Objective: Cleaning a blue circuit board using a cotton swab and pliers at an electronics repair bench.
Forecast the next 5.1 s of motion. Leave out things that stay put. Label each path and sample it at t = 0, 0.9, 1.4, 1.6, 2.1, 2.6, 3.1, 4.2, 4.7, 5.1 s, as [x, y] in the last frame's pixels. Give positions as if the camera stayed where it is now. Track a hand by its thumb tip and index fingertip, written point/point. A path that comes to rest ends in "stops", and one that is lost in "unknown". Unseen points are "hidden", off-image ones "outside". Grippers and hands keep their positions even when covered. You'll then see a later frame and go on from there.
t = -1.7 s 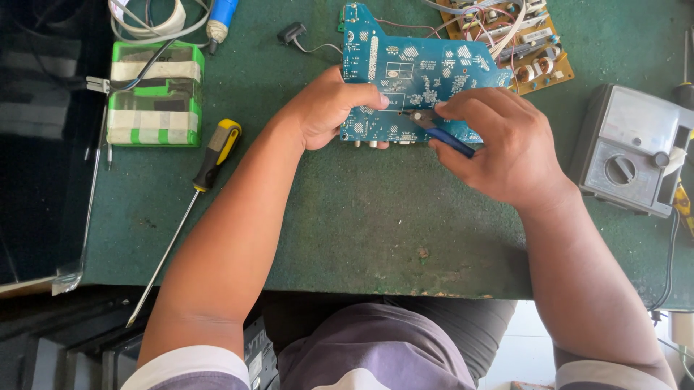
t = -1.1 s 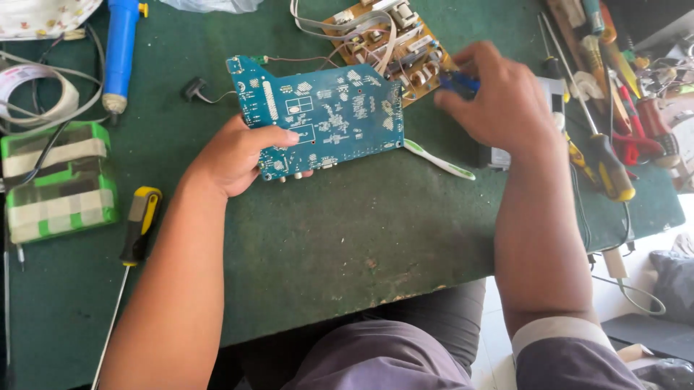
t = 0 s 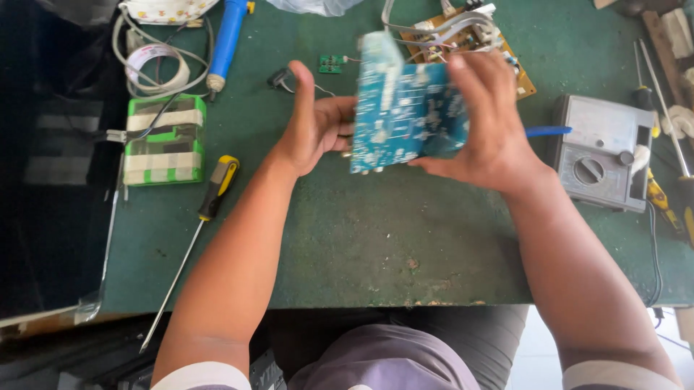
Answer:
blue circuit board: [412, 110] [493, 112] [492, 110] [492, 106] [487, 121] [393, 114] [398, 116] [388, 131] stops
black square plate: hidden [277, 77] [239, 70] [247, 89] [231, 87] stops
left hand: [297, 74]/[367, 123] [236, 47]/[245, 38] [192, 49]/[203, 44] [210, 46]/[214, 41] [326, 73]/[323, 96] [339, 93]/[334, 91] [365, 111]/[332, 86] [374, 126]/[355, 83] [374, 125]/[353, 80] [371, 129]/[359, 85]
right hand: [411, 157]/[455, 62] [464, 133]/[502, 43] [438, 160]/[509, 41] [448, 167]/[515, 43] [487, 94]/[505, 37] [434, 135]/[459, 73] [453, 108]/[450, 90] [433, 134]/[438, 111] stops

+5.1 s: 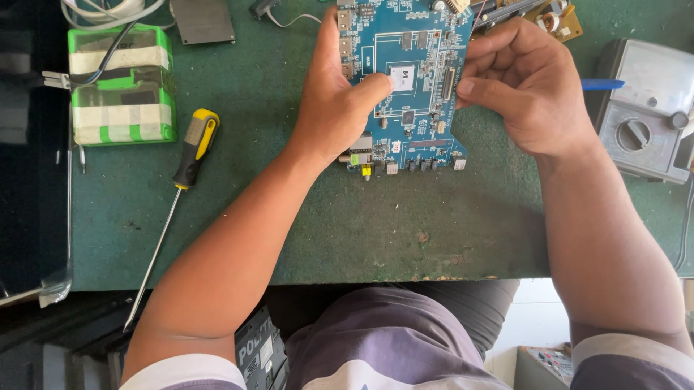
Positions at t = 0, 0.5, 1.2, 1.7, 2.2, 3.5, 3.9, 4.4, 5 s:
left hand: [385, 74]/[373, 11] [386, 73]/[370, 5] [383, 62]/outside [356, 51]/[356, 10] [343, 36]/[358, 0] [349, 28]/outside [350, 26]/outside [347, 61]/[353, 14] [343, 57]/[365, 24]
right hand: [461, 85]/[472, 57] [460, 86]/[472, 57] [440, 86]/[476, 60] [446, 81]/[480, 57] [459, 82]/[471, 54] [473, 75]/[480, 75] [470, 76]/[479, 75] [473, 75]/[485, 69] [472, 71]/[477, 68]

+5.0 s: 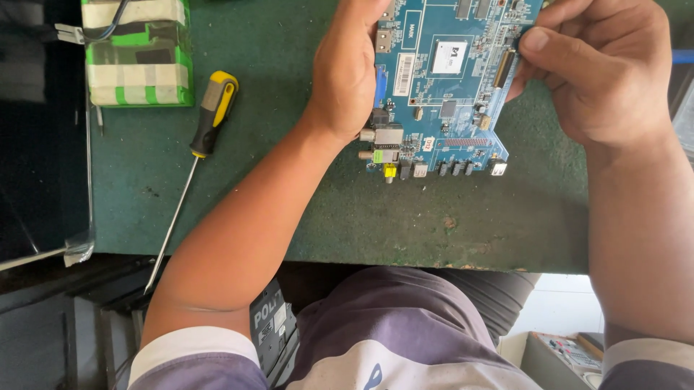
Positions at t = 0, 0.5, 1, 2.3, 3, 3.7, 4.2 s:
blue circuit board: [450, 63] [449, 62] [431, 51] [450, 51] [456, 45] [455, 46] [454, 53]
green and white toothbrush: [560, 74] [560, 74] [560, 74] [623, 33] [454, 75] [471, 70] [445, 105]
left hand: [378, 16]/outside [378, 21]/outside [366, 19]/outside outside [389, 47]/outside [381, 26]/outside [383, 26]/outside
right hand: [529, 37]/[536, 34] [526, 39]/[537, 33] outside [616, 1]/outside [470, 80]/[464, 72] [477, 78]/[477, 72] [467, 103]/[465, 102]

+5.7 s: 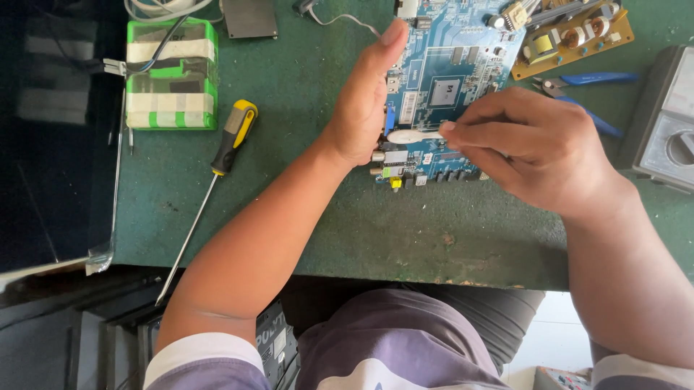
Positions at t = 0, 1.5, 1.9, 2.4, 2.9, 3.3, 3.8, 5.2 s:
green and white toothbrush: [440, 134] [462, 113] [448, 137] [429, 145] [448, 134] [441, 141] [471, 103] [456, 107]
left hand: [389, 67]/[403, 28] [388, 52]/[401, 15] [394, 61]/[399, 16] [397, 57]/[406, 12] [389, 39]/[404, 3] [389, 43]/outside [392, 43]/[408, 0] [362, 39]/outside
right hand: [453, 140]/[454, 139] [467, 117]/[471, 117] [466, 133]/[460, 136] [451, 148]/[438, 148] [463, 139]/[457, 137] [463, 141]/[455, 144] [476, 115]/[477, 107] [459, 111]/[465, 104]

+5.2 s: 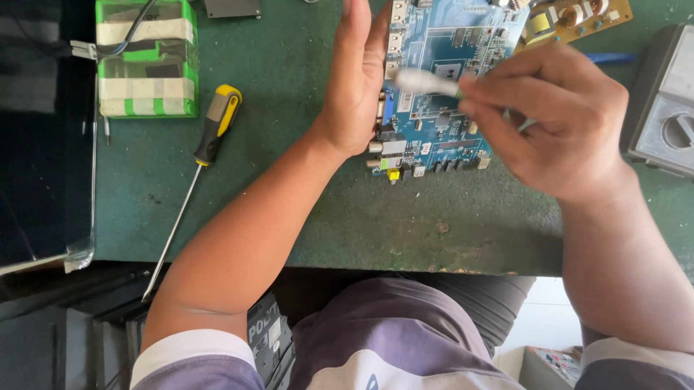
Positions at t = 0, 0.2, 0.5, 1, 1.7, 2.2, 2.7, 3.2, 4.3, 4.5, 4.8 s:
blue circuit board: [445, 71] [445, 72] [450, 74] [454, 78] [459, 75] [466, 69] stops
green and white toothbrush: [457, 90] [456, 89] [467, 78] [452, 100] [464, 103] [453, 116] [447, 120] [446, 119] [447, 113] [450, 110] [452, 110]
left hand: [356, 16]/outside [358, 16]/outside [362, 12]/outside [358, 25]/outside [392, 29]/outside [412, 70]/[417, 12] [410, 56]/[424, 0] [413, 44]/outside [425, 58]/outside [420, 52]/outside [419, 51]/outside
right hand: [459, 94]/[466, 86] [459, 93]/[469, 82] [467, 90]/[476, 78] [465, 103]/[465, 97] [472, 104]/[473, 98] [464, 114]/[471, 116] [458, 120]/[464, 122] [458, 122]/[461, 118] [460, 120]/[462, 111] stops

